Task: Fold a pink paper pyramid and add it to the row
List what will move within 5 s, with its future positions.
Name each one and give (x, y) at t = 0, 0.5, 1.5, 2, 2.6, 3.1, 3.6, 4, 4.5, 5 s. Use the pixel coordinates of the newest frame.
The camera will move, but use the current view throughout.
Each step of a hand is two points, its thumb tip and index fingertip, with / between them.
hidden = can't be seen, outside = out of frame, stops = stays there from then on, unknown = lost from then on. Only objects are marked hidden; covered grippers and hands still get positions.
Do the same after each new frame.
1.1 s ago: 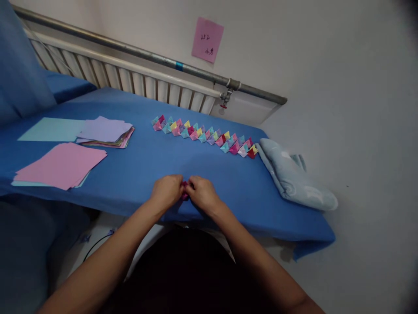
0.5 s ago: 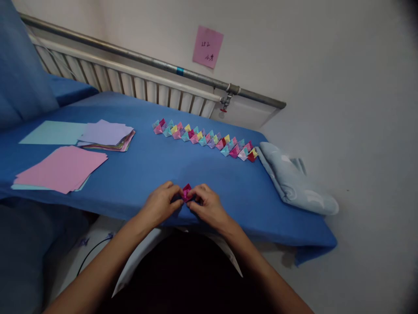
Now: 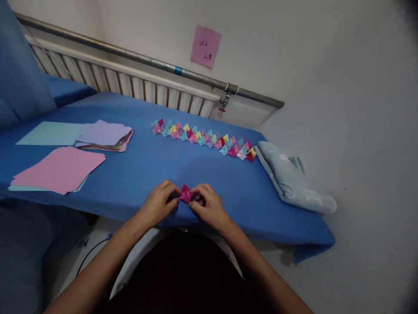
magenta folded paper pyramid: (185, 194) (187, 195) (194, 185) (220, 148) stops
left hand: (177, 198)/(181, 195) (180, 193)/(179, 195) (195, 151)/(193, 152) (198, 150)/(199, 152) (197, 152)/(199, 153) stops
right hand: (193, 200)/(188, 195) (207, 190)/(207, 190) (204, 183)/(198, 186) (225, 151)/(221, 152) (220, 152)/(218, 149) (222, 150)/(219, 150) (222, 149)/(219, 150) (216, 151)/(214, 151) (207, 156)/(206, 153) (223, 155)/(219, 154)

